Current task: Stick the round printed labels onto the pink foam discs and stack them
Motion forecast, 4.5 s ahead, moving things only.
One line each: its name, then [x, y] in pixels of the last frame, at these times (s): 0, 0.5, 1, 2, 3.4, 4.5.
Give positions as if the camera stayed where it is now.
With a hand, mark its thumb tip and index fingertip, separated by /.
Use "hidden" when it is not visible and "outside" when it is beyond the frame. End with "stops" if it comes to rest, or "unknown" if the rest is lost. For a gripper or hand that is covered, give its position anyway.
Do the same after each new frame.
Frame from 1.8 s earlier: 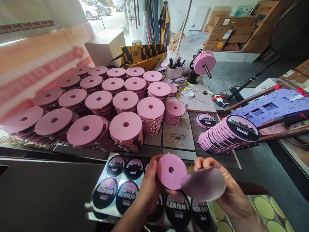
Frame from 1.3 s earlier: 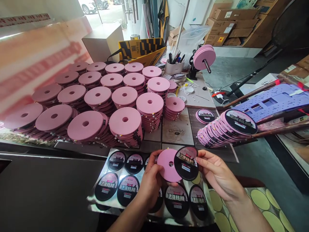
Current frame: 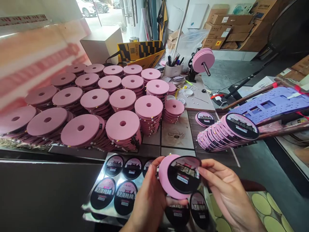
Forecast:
pink foam disc: [174, 176] [172, 172] [173, 171] [173, 170] [244, 118] [244, 118]
round black and pink printed label: [184, 175] [175, 174] [176, 173] [174, 172] [244, 117] [244, 117]
left hand: [155, 164]/[166, 159] [169, 189]/[166, 158] [171, 188]/[166, 158] [171, 187]/[165, 157] [175, 171]/[181, 166] [199, 193]/[200, 183]
right hand: [198, 168]/[198, 164] [188, 168]/[189, 167] [187, 168]/[188, 167] [186, 167]/[186, 166] [279, 121]/[275, 118] [206, 197]/[201, 189]

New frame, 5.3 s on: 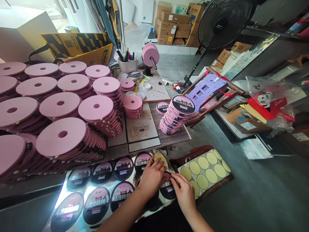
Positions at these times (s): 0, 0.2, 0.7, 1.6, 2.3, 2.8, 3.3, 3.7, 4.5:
round black and pink printed label: [168, 187] [168, 187] [168, 187] [168, 187] [168, 187] [167, 188] [156, 172] [136, 159] [134, 177]
left hand: [168, 177]/[167, 169] [167, 177]/[167, 170] [167, 176]/[167, 170] [168, 177]/[167, 171] [168, 177]/[167, 171] [169, 177]/[168, 171] [144, 171]/[148, 164] [121, 171]/[124, 162] [100, 170]/[73, 170]
right hand: [172, 177]/[168, 175] [172, 177]/[168, 175] [168, 175]/[165, 171] [167, 173]/[169, 174] [173, 177]/[170, 175] [173, 181]/[172, 183] [167, 160]/[168, 156] [152, 149]/[155, 146] [148, 161]/[150, 157]

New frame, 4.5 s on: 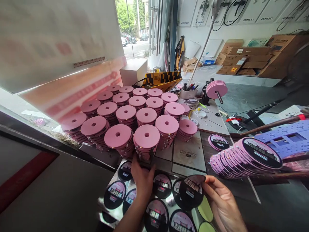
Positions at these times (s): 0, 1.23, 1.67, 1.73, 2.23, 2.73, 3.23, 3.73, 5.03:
pink foam disc: [167, 124] [173, 128] [196, 153] [195, 154] [185, 139] [188, 135] [185, 181] stops
round black and pink printed label: [192, 191] hidden [206, 172] [208, 172] [197, 169] [208, 135] [191, 190] [186, 186] [184, 185]
stack of plain pink foam discs: [166, 133] [171, 138] [189, 154] [189, 154] [182, 144] stops
left hand: [151, 166]/[137, 155] [174, 156]/[161, 140] [174, 161]/[172, 142] [175, 160]/[172, 141] [173, 155]/[169, 138] [183, 145]/[176, 128] [181, 191]/[176, 161] [179, 202]/[177, 164] [181, 197]/[177, 163]
right hand: [205, 185]/[205, 183] [187, 141]/[187, 140] [204, 163]/[197, 159] [203, 161]/[197, 158] [204, 163]/[203, 160] [221, 134]/[221, 132] [209, 184]/[210, 181] [201, 182]/[202, 181] [199, 182]/[201, 183]

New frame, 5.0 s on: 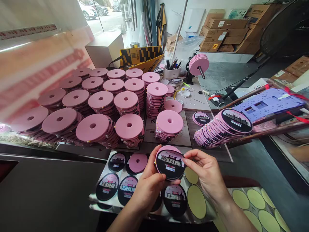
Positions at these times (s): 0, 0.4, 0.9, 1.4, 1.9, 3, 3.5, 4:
pink foam disc: [236, 121] [236, 121] [236, 121] hidden hidden [230, 121] stops
round black and pink printed label: [237, 121] [237, 121] [237, 121] hidden hidden [230, 121] stops
pink foam disc: [169, 162] [170, 162] [171, 164] [255, 113] [241, 114] [178, 146] stops
round black and pink printed label: [170, 164] [170, 164] [172, 164] [256, 112] [242, 113] [178, 146] stops
labelled pink foam disc: [201, 119] [201, 119] [201, 119] [201, 119] [201, 119] [201, 119] [203, 102] [198, 101]
left hand: [167, 177]/[161, 147] [168, 177]/[161, 146] [170, 175]/[164, 149] [176, 167]/[172, 151] [183, 170]/[183, 163] [197, 148]/[193, 124] [198, 143]/[192, 123] [198, 141]/[193, 123]
right hand: [182, 159]/[185, 160] [182, 159]/[184, 159] [181, 155]/[183, 157] [259, 112]/[260, 106] [252, 106]/[253, 104] [203, 116]/[202, 109] [200, 109]/[201, 101] [220, 134]/[218, 127]

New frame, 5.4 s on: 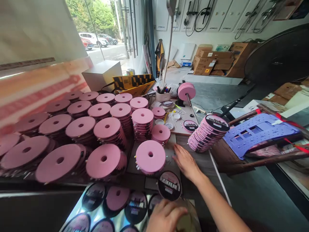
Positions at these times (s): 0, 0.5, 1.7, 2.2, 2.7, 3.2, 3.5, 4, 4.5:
pink foam disc: [170, 186] [170, 187] [195, 185] stops
round black and pink printed label: [170, 186] [170, 187] [195, 184] stops
pink foam disc: [118, 196] [119, 198] [155, 219] [155, 223] [151, 212] [155, 210] [152, 206] [152, 208] [150, 206]
round black and pink printed label: [156, 225] [156, 225] [156, 225] [156, 225] [156, 225] [166, 228] [166, 224] [163, 226] outside
silver sheet of round printed labels: [133, 216] [133, 216] [133, 216] [133, 216] [133, 216] outside outside stops
left hand: [175, 226]/[183, 213] [115, 206]/[109, 191] [138, 231]/[145, 223] [145, 231]/[150, 215] [146, 215]/[149, 203] [148, 209]/[151, 198] [148, 208]/[149, 195] [147, 210]/[149, 200] [144, 207]/[147, 198]
right hand: [175, 155]/[173, 146] [177, 201]/[180, 176] [157, 231]/[158, 213] [157, 231]/[157, 213] outside/[188, 230] [171, 216]/[175, 198] [172, 206]/[171, 199] [175, 214]/[173, 204] [174, 225]/[168, 222]

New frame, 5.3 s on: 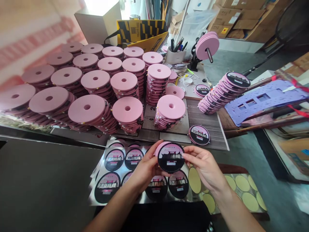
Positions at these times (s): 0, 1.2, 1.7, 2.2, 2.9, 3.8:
pink foam disc: [167, 155] [170, 158] [170, 158] [170, 159] [169, 158] [204, 133]
round black and pink printed label: [171, 157] [171, 159] [171, 159] [171, 159] [170, 159] [205, 132]
left hand: [164, 157]/[163, 142] [167, 173]/[165, 144] [167, 174]/[165, 144] [167, 174]/[166, 144] [168, 174]/[166, 144] [172, 157]/[173, 146]
right hand: [183, 155]/[184, 151] [181, 157]/[183, 154] [181, 156]/[183, 154] [181, 157]/[182, 155] [180, 157]/[182, 154] [212, 131]/[213, 130]

